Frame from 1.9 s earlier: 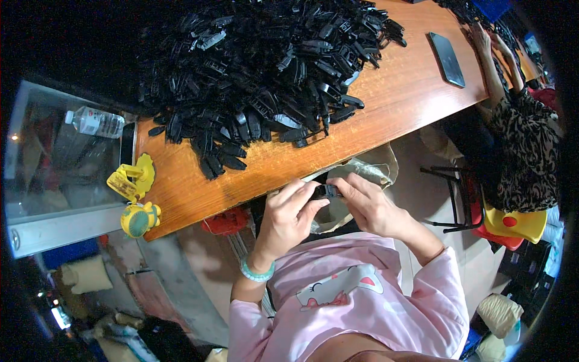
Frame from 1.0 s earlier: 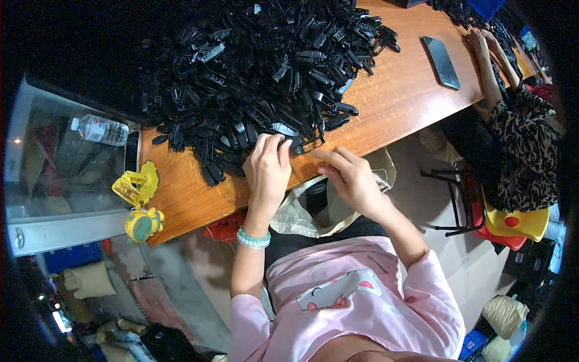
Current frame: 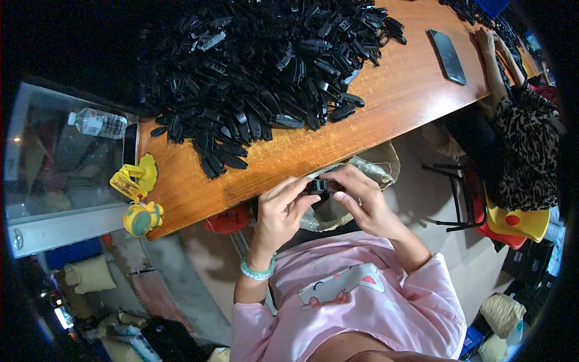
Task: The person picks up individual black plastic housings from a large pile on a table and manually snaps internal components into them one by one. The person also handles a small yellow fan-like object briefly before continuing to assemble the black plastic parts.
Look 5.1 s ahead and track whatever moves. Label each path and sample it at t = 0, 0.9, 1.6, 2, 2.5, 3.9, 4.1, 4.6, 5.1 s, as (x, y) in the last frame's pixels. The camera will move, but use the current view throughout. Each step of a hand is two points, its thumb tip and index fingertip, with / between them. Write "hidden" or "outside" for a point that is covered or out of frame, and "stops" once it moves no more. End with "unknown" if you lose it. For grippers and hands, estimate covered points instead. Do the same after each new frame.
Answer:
black plastic housing: (313, 186) (323, 185) (316, 173) hidden hidden hidden hidden hidden hidden
black plastic housing: (289, 120) (289, 120) (289, 120) (287, 121) (299, 128) (316, 178) (319, 178) (325, 194) hidden
black plastic frame piece: (342, 112) (342, 112) (342, 112) (346, 112) (368, 120) (330, 177) hidden hidden hidden
black plastic housing: hidden hidden hidden (341, 124) (341, 124) (341, 124) (341, 124) (341, 124) (329, 137)
black plastic frame piece: hidden hidden hidden hidden (341, 115) (341, 115) (341, 115) (341, 115) (336, 129)
left hand: (316, 196)/(310, 176) (320, 186)/(318, 169) (297, 156)/(312, 155) (285, 125)/(286, 112) (291, 137)/(295, 120) (317, 181)/(310, 167) (324, 176)/(318, 167) (334, 188)/(330, 178) (327, 134)/(317, 140)
right hand: (333, 194)/(323, 170) (330, 193)/(329, 171) (338, 171)/(338, 159) (344, 109)/(349, 104) (363, 125)/(369, 109) (332, 188)/(325, 164) (328, 187)/(324, 160) (350, 159)/(352, 151) (340, 141)/(338, 133)

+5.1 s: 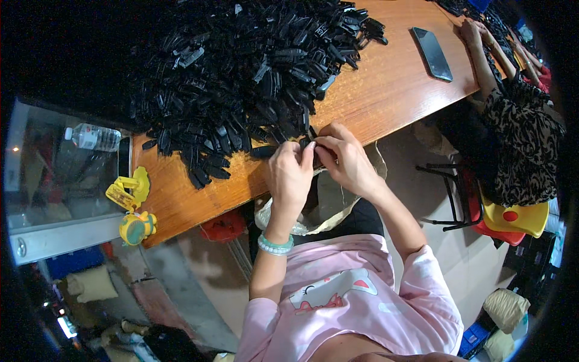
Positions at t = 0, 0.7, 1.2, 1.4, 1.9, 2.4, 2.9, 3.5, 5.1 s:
black plastic housing: (305, 145) (309, 169) (305, 180) (304, 177) (279, 182) hidden hidden hidden hidden
black plastic frame piece: (315, 136) (333, 166) (323, 179) hidden hidden hidden hidden hidden hidden
black plastic housing: (263, 152) (263, 152) (263, 152) (263, 152) (263, 152) (259, 152) (291, 175) (305, 186) hidden
black plastic frame piece: hidden hidden hidden hidden hidden (322, 128) (326, 157) (318, 185) hidden
black plastic frame piece: hidden hidden hidden hidden hidden (319, 117) (319, 117) (319, 117) (323, 159)
left hand: (308, 141)/(299, 147) (311, 176)/(303, 153) (315, 184)/(305, 169) (324, 182)/(312, 169) (262, 168)/(284, 161) (261, 154)/(256, 150) (300, 180)/(290, 162) (306, 190)/(298, 176) (301, 181)/(296, 161)
right hand: (320, 147)/(319, 139) (331, 171)/(320, 154) (324, 189)/(316, 164) (323, 188)/(317, 162) (311, 164)/(309, 156) (325, 133)/(322, 121) (322, 164)/(314, 139) (323, 193)/(310, 168) (327, 163)/(326, 140)

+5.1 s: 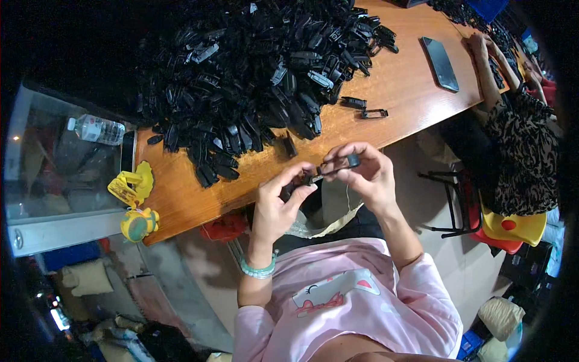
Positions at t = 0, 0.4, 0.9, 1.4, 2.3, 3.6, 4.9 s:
black plastic housing: (301, 179) (307, 186) (315, 188) (321, 185) hidden hidden hidden
black plastic frame piece: (339, 164) (324, 184) (326, 186) hidden hidden hidden hidden
black plastic housing: (289, 145) (289, 145) (289, 145) (289, 145) (284, 158) (325, 182) hidden
black plastic frame piece: (375, 114) (375, 114) (375, 114) (375, 114) (373, 115) (338, 183) hidden
left hand: (311, 184)/(307, 164) (313, 191)/(303, 176) (317, 194)/(306, 177) (329, 187)/(321, 173) (288, 155)/(279, 152) (327, 186)/(320, 175) (356, 112)/(356, 94)
right hand: (338, 168)/(338, 145) (330, 188)/(319, 165) (337, 189)/(326, 167) (336, 195)/(327, 167) (381, 119)/(382, 107) (349, 198)/(337, 170) (374, 16)/(371, 8)

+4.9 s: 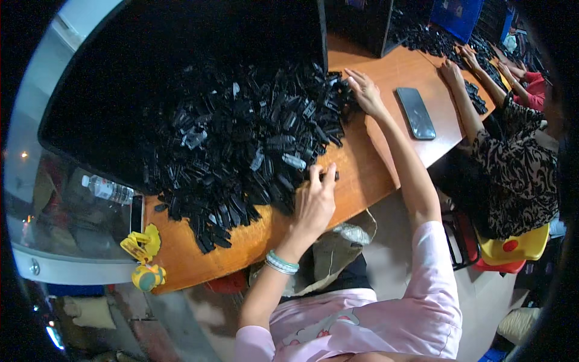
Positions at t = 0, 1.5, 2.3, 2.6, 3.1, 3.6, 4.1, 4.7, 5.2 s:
black plastic housing: (328, 176) (337, 216) (317, 240) (301, 246) (294, 259) (296, 261) (287, 264) hidden hidden
black plastic frame piece: hidden hidden (343, 144) (334, 198) (310, 257) hidden hidden hidden hidden
black plastic housing: hidden hidden hidden hidden hidden hidden (265, 227) (264, 229) (268, 251)
black plastic frame piece: hidden hidden hidden hidden hidden hidden (284, 222) (280, 234) (290, 242)
left hand: (330, 181)/(329, 165) (339, 221)/(334, 208) (325, 245)/(326, 227) (312, 251)/(307, 239) (299, 264)/(293, 250) (301, 265)/(296, 253) (270, 255)/(279, 251) (265, 232)/(259, 230) (273, 255)/(265, 245)
right hand: (344, 77)/(343, 67) (335, 79)/(333, 66) (346, 155)/(345, 145) (335, 202)/(332, 185) (313, 263)/(301, 242) (312, 270)/(298, 250) (297, 259)/(294, 248) (292, 235)/(285, 225) (299, 237)/(291, 228)

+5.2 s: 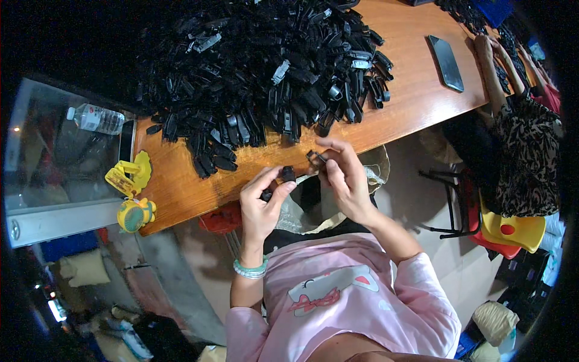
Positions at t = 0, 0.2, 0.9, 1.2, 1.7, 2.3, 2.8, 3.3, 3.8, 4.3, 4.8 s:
black plastic housing: (284, 175) (296, 179) (307, 184) (317, 191) hidden hidden hidden hidden hidden hidden hidden
black plastic frame piece: (318, 161) (319, 179) hidden hidden hidden hidden hidden hidden hidden hidden hidden
black plastic housing: hidden hidden hidden hidden hidden (276, 145) (311, 172) (329, 169) (337, 183) (332, 188) (328, 183)
black plastic frame piece: hidden hidden hidden hidden hidden hidden (366, 110) (379, 112) (354, 181) hidden hidden
left hand: (289, 181)/(279, 169) (298, 186)/(287, 170) (316, 184)/(306, 171) (313, 193)/(314, 181) (311, 172)/(304, 170) (280, 143)/(270, 137) (317, 173)/(314, 160) (338, 178)/(337, 159) (340, 192)/(333, 173) (336, 194)/(325, 177) (317, 185)/(321, 168)
right hand: (324, 159)/(315, 148) (316, 179)/(305, 159) (316, 197)/(309, 168) (320, 204)/(325, 185) (344, 126)/(344, 118) (338, 124)/(347, 121) (363, 111)/(373, 94) (374, 125)/(375, 106) (349, 190)/(339, 170) (348, 194)/(334, 169) (331, 190)/(331, 171)

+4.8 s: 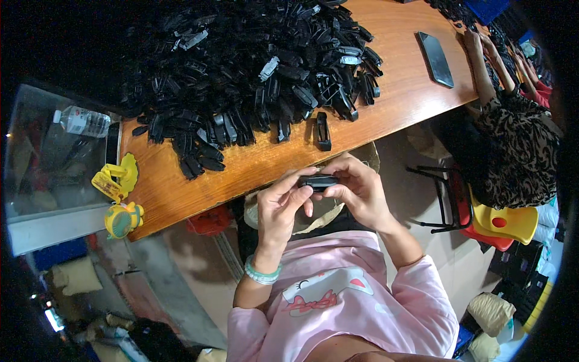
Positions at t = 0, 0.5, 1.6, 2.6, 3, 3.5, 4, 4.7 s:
black plastic frame piece: (323, 131) (324, 130) (314, 131) (314, 131) (314, 131) (310, 134) (318, 149) (315, 161)
black plastic housing: hidden (221, 130) (300, 178) (313, 179) (307, 177) hidden hidden hidden
black plastic housing: hidden hidden hidden hidden hidden hidden (257, 107) (296, 161)
left hand: (307, 183)/(310, 166) (232, 118)/(242, 137) (301, 185)/(292, 169) (308, 181)/(310, 165) (307, 181)/(309, 167) (260, 107)/(260, 100) (261, 104)/(246, 97) (298, 166)/(292, 153)
right hand: (321, 188)/(321, 168) (336, 135)/(327, 122) (322, 187)/(316, 164) (317, 190)/(322, 164) (323, 164)/(326, 157) (319, 138)/(321, 133) (316, 155)/(311, 139) (319, 167)/(310, 143)

